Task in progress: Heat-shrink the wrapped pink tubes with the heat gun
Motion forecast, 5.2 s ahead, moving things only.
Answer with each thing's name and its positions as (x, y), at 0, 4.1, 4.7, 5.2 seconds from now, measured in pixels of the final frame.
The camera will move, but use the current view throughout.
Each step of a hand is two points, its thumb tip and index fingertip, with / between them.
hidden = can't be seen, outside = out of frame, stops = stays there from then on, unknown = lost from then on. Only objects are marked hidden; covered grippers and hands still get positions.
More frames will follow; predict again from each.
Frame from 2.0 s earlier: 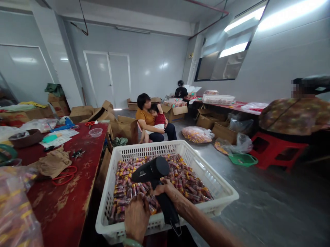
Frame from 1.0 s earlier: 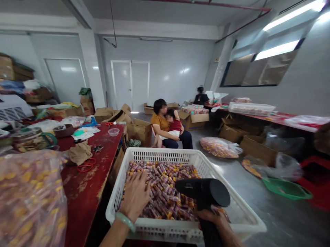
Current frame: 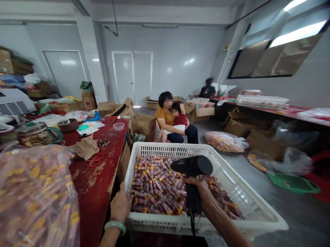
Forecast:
black heat gun: (193, 168) (194, 172) (220, 190) (240, 202)
right hand: (184, 181)/(187, 184) (195, 194)/(194, 189) (221, 209)/(223, 210) (244, 219)/(239, 220)

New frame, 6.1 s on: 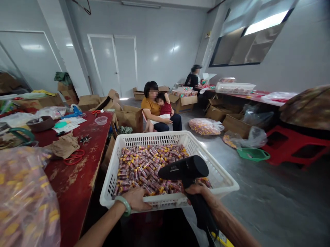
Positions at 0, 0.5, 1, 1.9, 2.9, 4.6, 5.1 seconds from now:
black heat gun: (186, 170) (165, 161) (147, 158) (211, 177) (188, 176) (175, 155) (146, 152)
left hand: (150, 208)/(149, 201) (151, 206)/(146, 197) (150, 204)/(145, 196) (151, 210)/(150, 203) (151, 209)/(148, 200) (151, 211)/(148, 193) (151, 208)/(151, 197)
right hand: (188, 186)/(187, 188) (167, 179)/(168, 181) (150, 174)/(152, 172) (208, 194)/(207, 193) (191, 194)/(190, 193) (170, 168)/(173, 170) (147, 168)/(149, 166)

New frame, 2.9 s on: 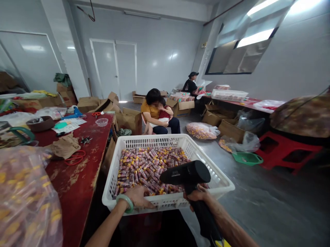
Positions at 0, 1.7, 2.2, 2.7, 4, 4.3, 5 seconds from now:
black heat gun: (188, 176) (175, 156) (148, 153) (188, 161) (218, 152) (183, 144) hidden
left hand: (152, 208)/(149, 200) (152, 210)/(148, 193) (153, 208)/(152, 197) (152, 172)/(148, 163) (154, 173)/(155, 167) (134, 160)/(133, 156) (124, 149)/(124, 150)
right hand: (191, 193)/(190, 192) (171, 169)/(173, 170) (149, 168)/(151, 166) (186, 176)/(186, 171) (208, 164)/(211, 164) (182, 154)/(183, 156) unknown

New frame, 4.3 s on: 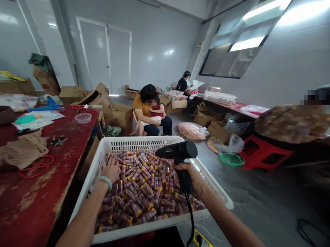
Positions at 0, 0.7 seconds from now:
left hand: (119, 168)/(119, 163) (106, 156)/(107, 157)

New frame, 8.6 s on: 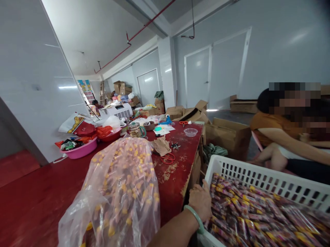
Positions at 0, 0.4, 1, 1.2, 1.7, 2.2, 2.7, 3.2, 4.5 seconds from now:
black heat gun: hidden hidden hidden hidden hidden outside outside (303, 199) hidden
left hand: (208, 213)/(204, 180) (208, 210)/(204, 180) (204, 194)/(203, 177) (205, 193)/(203, 177) (205, 192)/(202, 178) (207, 192)/(203, 178) (208, 193)/(203, 177) (209, 188)/(205, 178) (209, 184)/(204, 175)

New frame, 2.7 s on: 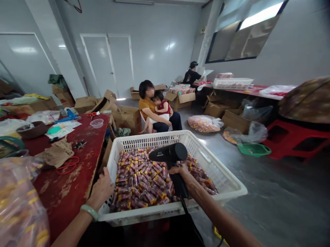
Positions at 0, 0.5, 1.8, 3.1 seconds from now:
black heat gun: (171, 155) (147, 152) (208, 164) (207, 186)
left hand: (111, 181)/(106, 169) (112, 175)/(108, 169) (110, 173)/(106, 167) (110, 179)/(109, 175)
right hand: (171, 170)/(172, 169) (149, 166)/(149, 165) (199, 178)/(202, 180) (195, 203)/(197, 207)

